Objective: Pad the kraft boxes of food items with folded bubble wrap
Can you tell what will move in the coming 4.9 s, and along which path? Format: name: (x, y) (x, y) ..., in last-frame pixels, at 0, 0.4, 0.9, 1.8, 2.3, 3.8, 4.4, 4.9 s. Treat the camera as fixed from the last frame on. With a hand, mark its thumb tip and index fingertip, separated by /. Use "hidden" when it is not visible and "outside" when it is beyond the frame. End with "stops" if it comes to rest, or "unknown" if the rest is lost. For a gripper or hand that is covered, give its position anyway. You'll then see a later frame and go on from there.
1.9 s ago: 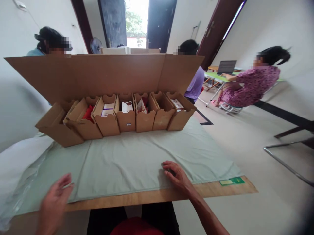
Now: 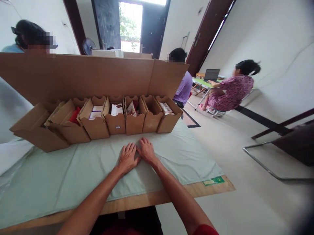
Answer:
small-bubble wrap sheet: hidden hidden hidden hidden outside (109, 176) (129, 177) (129, 177)
left hand: (139, 156)/(137, 147) (137, 175)/(136, 162) (142, 193)/(139, 174) outside outside (118, 202)/(123, 200) (95, 191)/(103, 191) (94, 190)/(98, 190)
right hand: (139, 148)/(139, 141) (189, 161)/(192, 156) (142, 161)/(142, 152) (145, 171)/(145, 160) (145, 171)/(145, 160) (136, 195)/(146, 169) (165, 182)/(166, 178) (173, 190)/(166, 173)

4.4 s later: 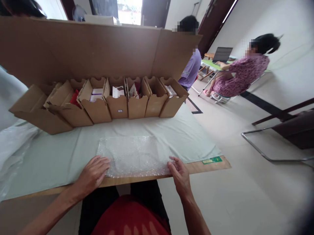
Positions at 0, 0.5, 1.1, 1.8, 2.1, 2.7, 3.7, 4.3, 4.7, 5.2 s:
small-bubble wrap sheet: (133, 157) (133, 157) (131, 149) (130, 149) (130, 150) (129, 148) (128, 150) (133, 151) (134, 164) (127, 161)
left hand: (103, 169)/(110, 169) (101, 167)/(105, 168) (99, 161)/(102, 159) (98, 152)/(97, 155) (98, 151)/(98, 153) (130, 158)/(133, 149) (101, 162)/(102, 150) (105, 153)/(111, 151) (117, 142)/(124, 138) (116, 183)/(126, 178)
right hand: (168, 161)/(168, 158) (175, 168)/(169, 153) (162, 157)/(160, 158) (159, 147)/(162, 152) (160, 146)/(162, 150) (160, 146)/(163, 144) (155, 156)/(152, 150) (159, 156)/(161, 156) (141, 191)/(142, 198) (139, 190)/(134, 197)

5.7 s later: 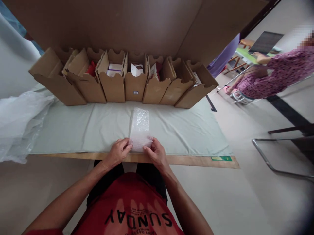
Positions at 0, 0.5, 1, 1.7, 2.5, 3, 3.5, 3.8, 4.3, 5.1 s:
small-bubble wrap sheet: (140, 131) (142, 129) (143, 131) (143, 130) (143, 131) (143, 129) (143, 135) (144, 136) (145, 138) (138, 139)
kraft box with white Super Meal carton: (197, 86) (197, 86) (197, 86) (197, 86) (197, 86) (197, 86) (197, 86) (197, 86) (199, 87) (157, 102)
left hand: (132, 144)/(131, 146) (132, 143)/(131, 145) (132, 140)/(132, 138) (132, 149)/(138, 143) (136, 136)/(135, 131) (137, 136)/(139, 130) (137, 132)/(136, 131) (137, 130)/(137, 127) (138, 135)/(137, 134) (132, 138)/(133, 134)
right hand: (144, 146)/(146, 137) (146, 141)/(146, 144) (149, 140)/(148, 141) (147, 146)/(149, 135) (148, 138)/(148, 134) (146, 143)/(143, 137) (150, 135)/(151, 129) (156, 130)/(158, 125) (202, 92)/(199, 92) (137, 76)/(137, 81)

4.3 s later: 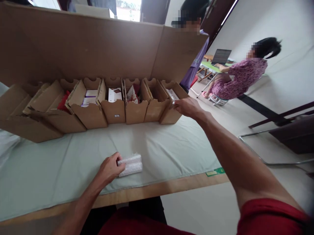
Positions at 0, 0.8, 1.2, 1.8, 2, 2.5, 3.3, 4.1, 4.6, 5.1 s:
small-bubble wrap sheet: (130, 165) (122, 169) (121, 164) (138, 145) (127, 106) (119, 119) (120, 121) (118, 121) (136, 130) hidden
kraft box with white Super Meal carton: (174, 103) (136, 124) (135, 125) (135, 125) (135, 125) (135, 125) (135, 125) (137, 125) (158, 136) (194, 128)
left hand: (121, 164)/(120, 163) (112, 172)/(115, 164) (111, 170)/(113, 161) (121, 172)/(123, 159) (114, 166)/(116, 159) (109, 168)/(113, 166) (108, 166)/(112, 164) (119, 145)/(111, 130) (137, 155)/(130, 140) (176, 142)/(170, 124)
right hand: (177, 108)/(174, 108) (109, 104)/(109, 109) (135, 148)/(135, 139) (144, 144)/(140, 144) (134, 102)/(126, 105) (121, 113)/(114, 120) (120, 117)/(117, 121) (150, 138)/(153, 129) (169, 151)/(170, 147) (188, 155)/(197, 147)

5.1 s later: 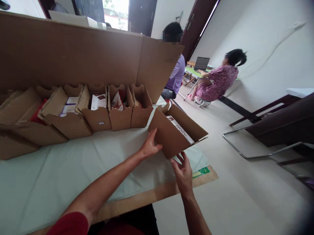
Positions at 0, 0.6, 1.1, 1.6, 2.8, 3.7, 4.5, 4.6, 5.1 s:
large-bubble wrap sheet: hidden hidden hidden hidden hidden hidden hidden outside (49, 208)
kraft box with white Super Meal carton: (177, 131) (172, 116) (163, 104) (161, 105) (157, 104) stops
kraft box with brown snack pack: (141, 106) (141, 106) (141, 106) (141, 106) (162, 155) (111, 128) (104, 130) stops
left hand: (161, 146)/(157, 128) (169, 134)/(161, 123) (162, 123)/(155, 115) (158, 133)/(152, 122) (132, 155)/(130, 132) (90, 157)/(83, 141) outside outside outside
right hand: (173, 157)/(181, 149) (168, 136)/(181, 127) unknown

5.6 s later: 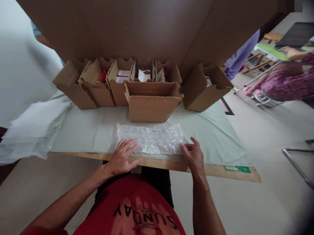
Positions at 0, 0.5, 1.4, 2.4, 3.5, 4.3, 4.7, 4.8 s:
large-bubble wrap sheet: (150, 139) (148, 140) (147, 141) (123, 137) stops
left hand: (136, 156)/(139, 145) (141, 141)/(141, 130) (143, 153)/(144, 151) (123, 150)/(125, 153) (125, 151)/(115, 136) (118, 148)/(114, 137) (126, 158)/(129, 147) (122, 156)/(130, 146)
right hand: (184, 143)/(195, 137) (154, 141)/(155, 132) (173, 141)/(175, 144) (138, 144)/(139, 142) (135, 138)/(139, 140) (135, 137)/(136, 138) stops

